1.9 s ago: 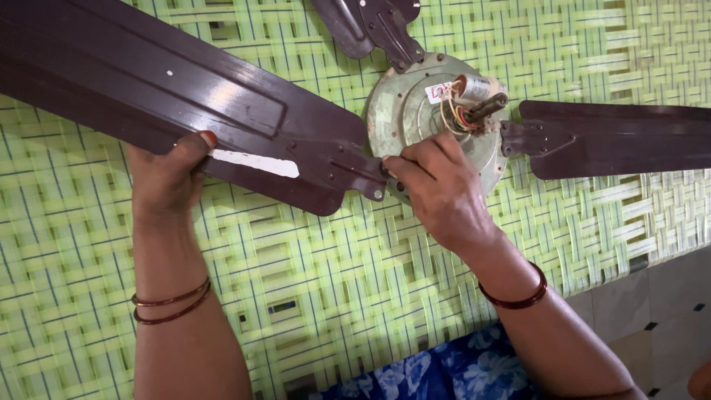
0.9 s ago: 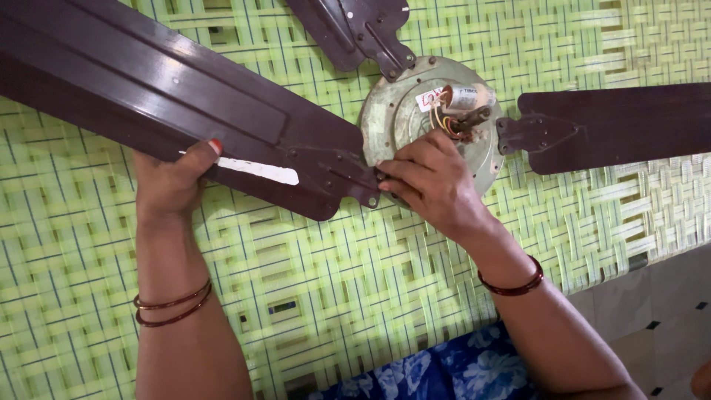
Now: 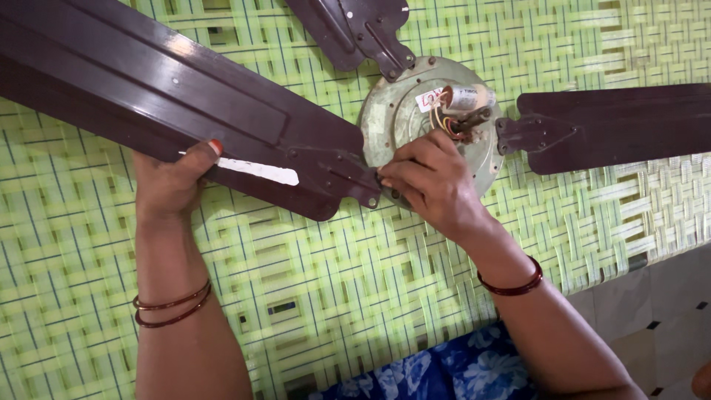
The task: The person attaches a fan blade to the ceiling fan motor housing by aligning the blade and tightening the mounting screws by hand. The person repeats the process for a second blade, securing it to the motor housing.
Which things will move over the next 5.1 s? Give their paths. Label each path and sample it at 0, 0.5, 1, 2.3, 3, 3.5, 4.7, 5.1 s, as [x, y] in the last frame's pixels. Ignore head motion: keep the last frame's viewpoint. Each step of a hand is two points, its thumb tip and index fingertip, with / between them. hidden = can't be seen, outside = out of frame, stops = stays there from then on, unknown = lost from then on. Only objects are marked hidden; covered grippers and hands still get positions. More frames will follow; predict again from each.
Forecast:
brown fan blade with white streak: [169, 93] [171, 94] [172, 92] [171, 89] [173, 88] [161, 183] [178, 260] [185, 256]
small dark screwdriver: hidden hidden hidden hidden hidden hidden [229, 311] [282, 213]
left hand: [215, 144]/[189, 97] [216, 145]/[196, 103] [216, 146]/[192, 100] [215, 144]/[195, 100] [219, 140]/[199, 105] [219, 213]/[205, 207] [259, 286]/[257, 294] [298, 215]/[305, 209]
right hand: [384, 180]/[385, 172] [382, 184]/[386, 172] [383, 185]/[389, 171] [382, 187]/[390, 171] [387, 181]/[387, 173] [389, 183]/[391, 175] [394, 213]/[392, 173] [393, 215]/[387, 170]

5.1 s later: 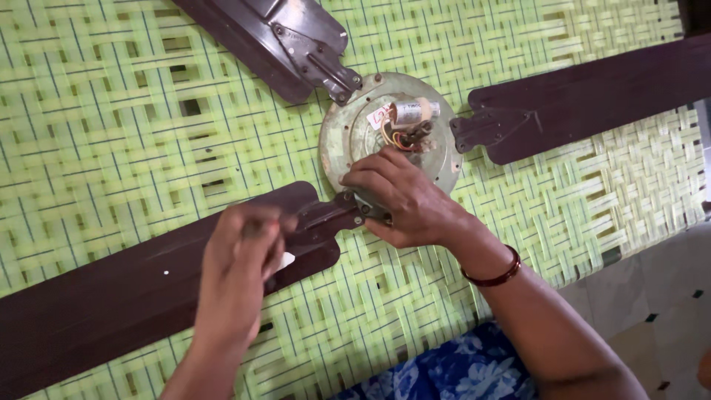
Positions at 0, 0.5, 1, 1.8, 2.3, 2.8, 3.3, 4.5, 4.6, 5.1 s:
small dark screwdriver: [253, 230] [287, 142] [326, 145] [335, 165] [339, 167] [347, 172] [348, 172] [343, 175] [343, 176] [344, 181]
left hand: [269, 231]/[276, 225] [296, 135]/[315, 122] [329, 157]/[334, 129] [343, 176]/[331, 161] [348, 178]/[337, 163] [354, 184]/[350, 167] [355, 179]/[352, 154] [351, 184]/[357, 154] [350, 180]/[361, 150] [357, 193]/[355, 175]
right hand: [365, 224]/[349, 181] [412, 180]/[402, 176] [451, 103]/[443, 91] [438, 115]/[429, 104] stops

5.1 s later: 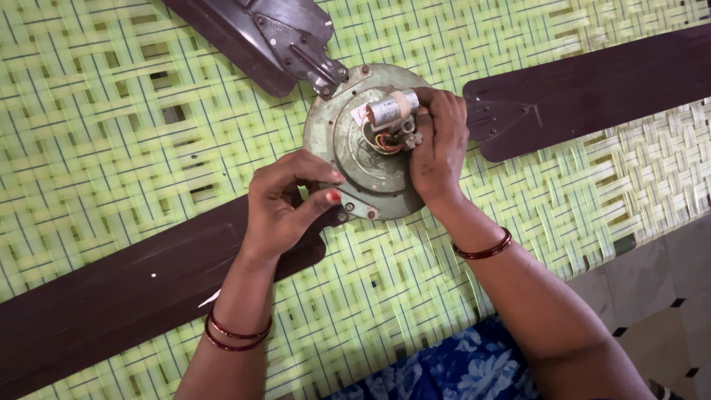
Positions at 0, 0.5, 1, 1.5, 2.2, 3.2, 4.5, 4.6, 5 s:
left hand: [338, 197]/[336, 178] [324, 184]/[332, 162] [332, 190]/[330, 170] [320, 181]/[304, 179] [320, 179]/[310, 173] [322, 180]/[306, 174] [317, 181]/[317, 172] [323, 178]/[312, 175] [330, 181]/[323, 175]

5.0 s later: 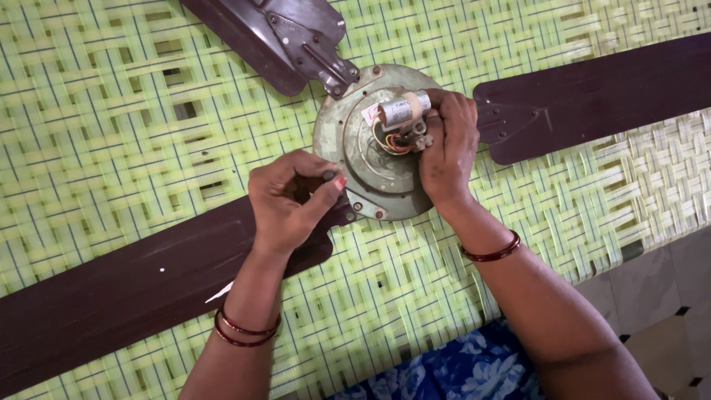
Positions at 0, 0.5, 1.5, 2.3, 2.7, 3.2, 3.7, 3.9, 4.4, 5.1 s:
small dark screwdriver: [330, 178] [329, 179] [302, 174] [298, 172] [315, 176] [325, 185] [329, 185] [331, 180] [333, 182] [320, 182]
left hand: [338, 180]/[331, 174] [328, 184]/[343, 165] [317, 167]/[318, 148] [320, 156]/[313, 141] [337, 166]/[326, 146] [353, 188]/[341, 169] [349, 192]/[340, 171] [349, 186]/[344, 159] [354, 182]/[344, 159] [343, 174]/[321, 171]

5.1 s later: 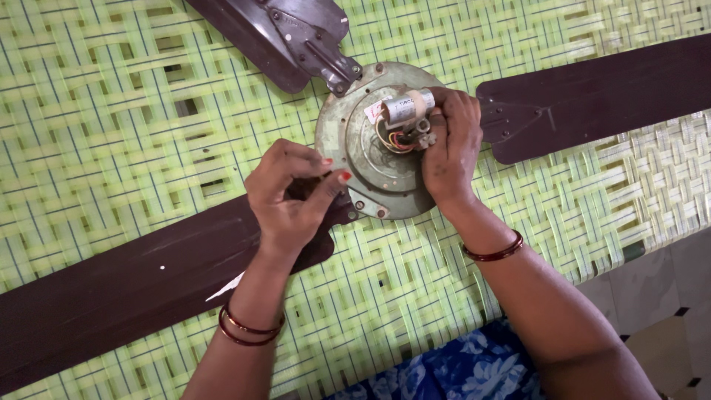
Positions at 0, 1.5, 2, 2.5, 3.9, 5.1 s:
left hand: [346, 172]/[324, 168] [338, 173]/[325, 167] [325, 173]/[336, 159] [340, 175]/[330, 155] [338, 170]/[325, 161] [341, 172]/[333, 152]

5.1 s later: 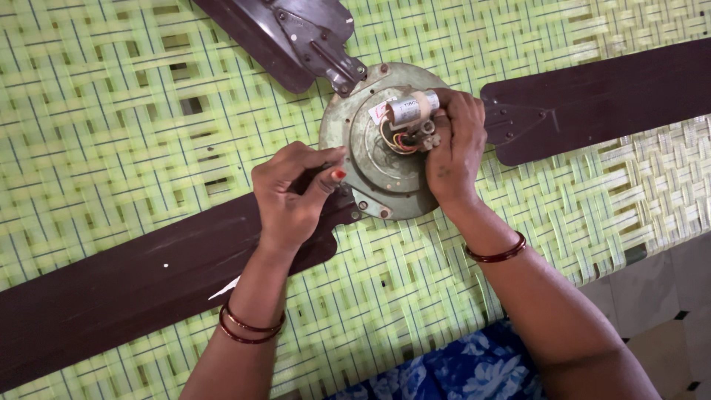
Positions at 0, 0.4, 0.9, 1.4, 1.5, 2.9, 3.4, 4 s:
small dark screwdriver: [322, 171] [319, 170] [329, 175] [306, 161] [305, 161] [299, 169] [282, 162] [278, 154]
left hand: [346, 171]/[338, 150] [346, 165]/[331, 151] [358, 179]/[335, 164] [337, 153]/[315, 151] [336, 152]/[314, 150] [324, 153]/[303, 158] [303, 142]/[283, 150] [297, 138]/[279, 141]
right hand: [440, 111]/[435, 101] [441, 112]/[434, 102] [441, 112]/[435, 102] [440, 111]/[435, 99] [441, 111]/[436, 99] [388, 148]/[437, 88] [384, 152]/[435, 96] [384, 160]/[445, 109]

